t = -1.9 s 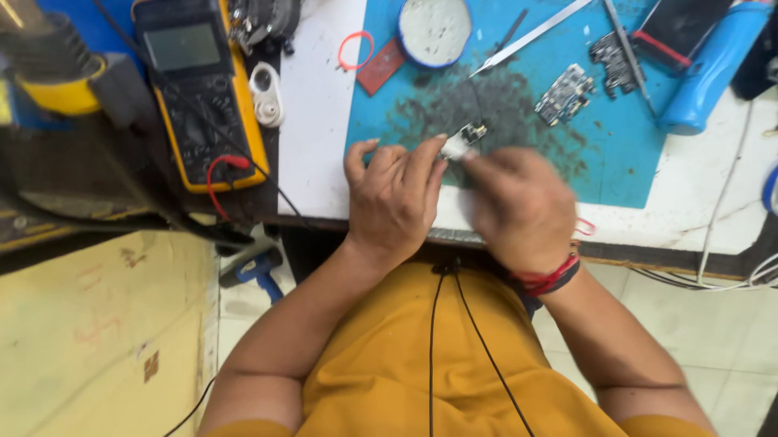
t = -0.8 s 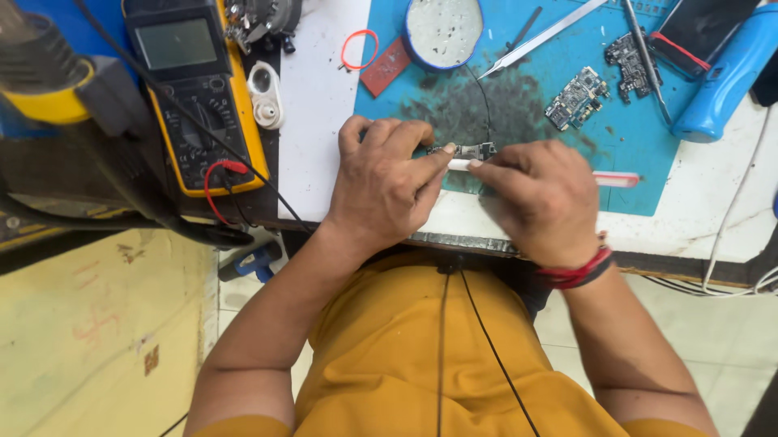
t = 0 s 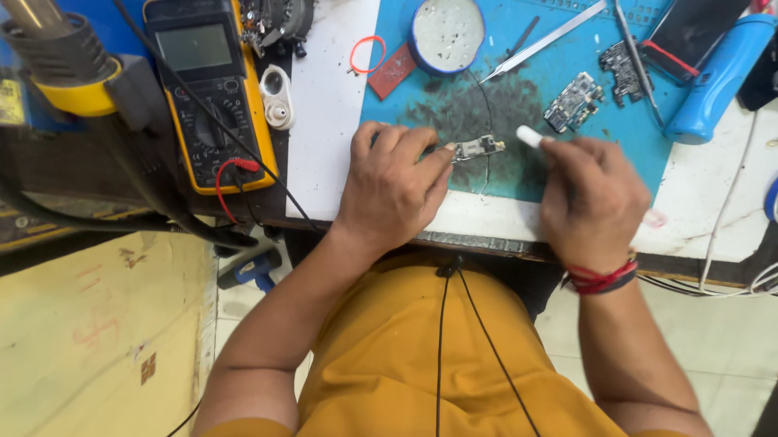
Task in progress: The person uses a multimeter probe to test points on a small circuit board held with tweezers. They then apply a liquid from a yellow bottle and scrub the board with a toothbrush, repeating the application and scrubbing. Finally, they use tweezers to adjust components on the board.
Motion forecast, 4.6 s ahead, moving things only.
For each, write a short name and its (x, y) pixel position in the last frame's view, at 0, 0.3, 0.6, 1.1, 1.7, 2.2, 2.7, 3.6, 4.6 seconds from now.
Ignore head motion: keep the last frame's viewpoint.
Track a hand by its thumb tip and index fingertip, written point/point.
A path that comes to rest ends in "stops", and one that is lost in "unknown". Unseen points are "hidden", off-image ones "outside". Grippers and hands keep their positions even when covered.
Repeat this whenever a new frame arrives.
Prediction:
small narrow circuit board: (472, 149) (467, 153) (469, 155) (463, 144) (470, 148) (461, 151) (483, 159) (456, 151) (452, 148)
white and red toothbrush: (591, 178) (549, 207) (529, 214) (514, 198) (530, 197) (517, 175) (561, 204) (538, 203) (533, 188)
left hand: (449, 170)/(452, 148) (467, 204)/(451, 166) (465, 209)/(452, 173) (461, 203)/(449, 178) (463, 204)/(451, 178) (468, 206)/(456, 176) (494, 198)/(489, 119) (430, 169)/(455, 136) (433, 167)/(454, 135)
right hand: (556, 158)/(545, 149) (521, 191)/(509, 165) (486, 206)/(471, 174) (475, 205)/(463, 166) (480, 201)/(467, 162) (491, 152)/(482, 132) (533, 171)/(535, 157) (481, 191)/(468, 164) (485, 186)/(470, 166)

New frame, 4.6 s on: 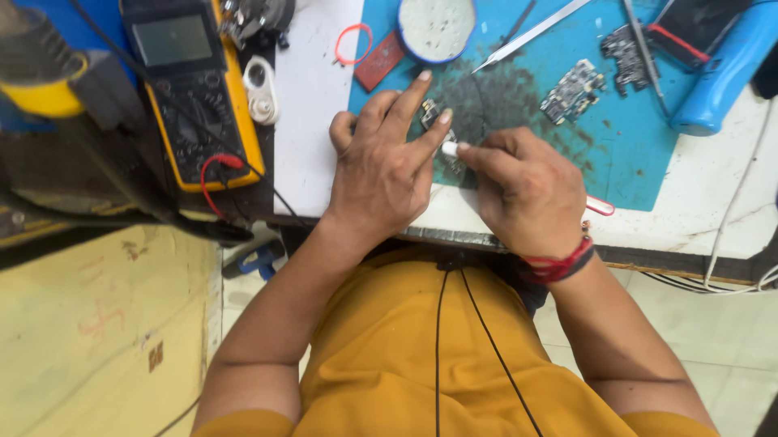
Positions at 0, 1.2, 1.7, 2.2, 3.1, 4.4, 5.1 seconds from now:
small narrow circuit board: (445, 135) (460, 139) (462, 135) (464, 128) (466, 125) (463, 132) (459, 134)
left hand: (425, 155)/(447, 121) (444, 156)/(443, 130) stops
right hand: (479, 176)/(462, 154) (494, 162)/(496, 151) (475, 164)/(468, 152) (476, 165)/(468, 152) (477, 162)/(469, 150) stops

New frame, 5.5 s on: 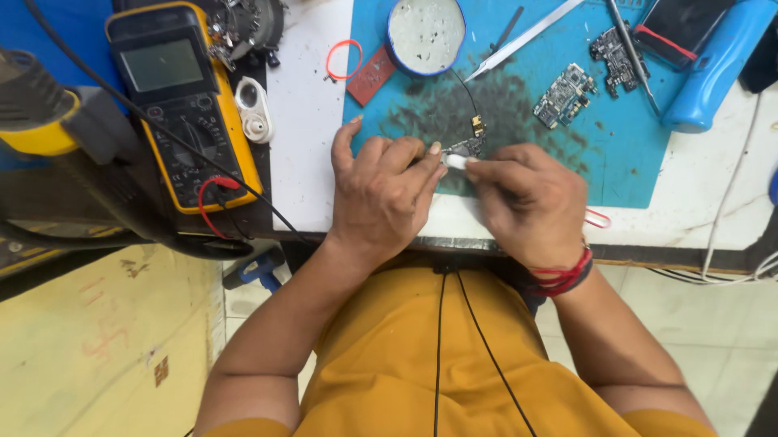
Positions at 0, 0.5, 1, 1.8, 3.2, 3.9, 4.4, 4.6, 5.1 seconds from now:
small narrow circuit board: (455, 151) (451, 161) (453, 154) (444, 167) (473, 171) (467, 157) stops
white and red toothbrush: (528, 191) (530, 192) (662, 109) (630, 109) stops
metal tweezers: (526, 36) (526, 36) (526, 36) (526, 52) (623, 235) (553, 196) (544, 196) stops
left hand: (439, 172)/(439, 153) (442, 171)/(441, 151) (440, 172)/(438, 150) (436, 182)/(422, 167) (456, 169)/(485, 138) (449, 172)/(448, 146) stops
right hand: (478, 176)/(468, 164) (480, 172)/(472, 159) (625, 96)/(618, 78) (531, 99)/(561, 65) (585, 221)/(616, 219) (505, 175)/(520, 169) (492, 172)/(508, 168) stops

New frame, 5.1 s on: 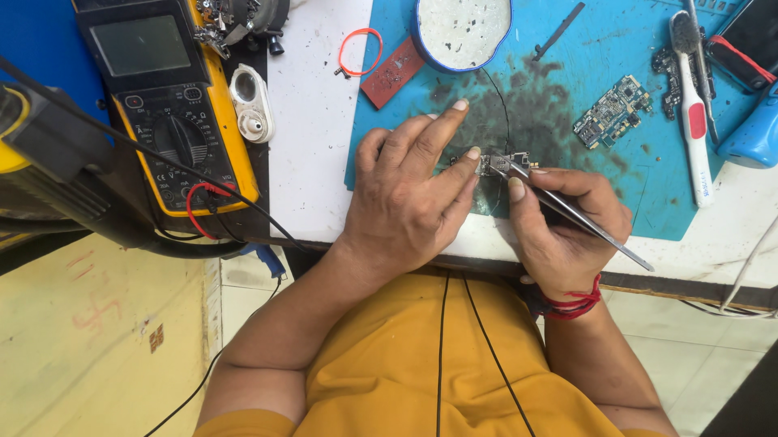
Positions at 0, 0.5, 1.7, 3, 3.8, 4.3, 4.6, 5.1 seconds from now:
right hand: (519, 182)/(537, 184) (518, 182)/(536, 184) (519, 182)/(537, 184) (519, 183)/(537, 185) (519, 183)/(537, 185) (520, 183)/(538, 182) (522, 182)/(539, 182) (529, 193)/(556, 187)

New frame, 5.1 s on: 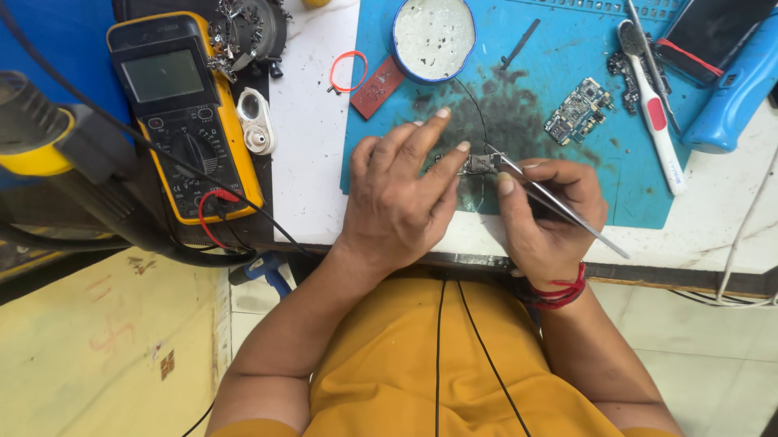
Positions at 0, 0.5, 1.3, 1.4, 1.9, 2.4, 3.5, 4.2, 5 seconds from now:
metal tweezers: (559, 203) (524, 224) (552, 214) (603, 189) (578, 4) (537, 12) (572, 12) (547, 195) (540, 191)
left hand: (456, 183)/(465, 151) (443, 199)/(474, 174) (464, 204)/(483, 181) (461, 191)/(469, 155) (451, 73)/outside (445, 59)/outside (443, 74)/outside (436, 184)/(431, 151) (424, 183)/(422, 161)
right hand: (504, 181)/(527, 174) (484, 212)/(509, 198) (508, 197)/(512, 182) (536, 165)/(544, 149) outside outside outside (507, 185)/(517, 177) (508, 182)/(518, 178)

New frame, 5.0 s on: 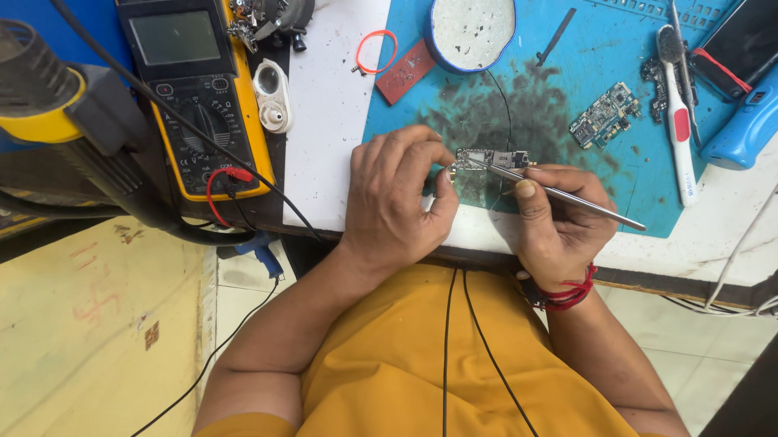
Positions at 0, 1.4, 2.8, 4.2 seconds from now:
small narrow circuit board: (490, 159) (488, 161) (507, 166) (507, 166)
metal tweezers: (559, 194) (578, 196) (526, 269) (417, 175)
left hand: (442, 179)/(443, 157) (472, 191)/(473, 169) (477, 221)/(504, 196) (487, 178)/(472, 157)
right hand: (527, 183)/(537, 180) (539, 181)/(548, 182) (488, 225)/(505, 224) (745, 197)/(748, 195)

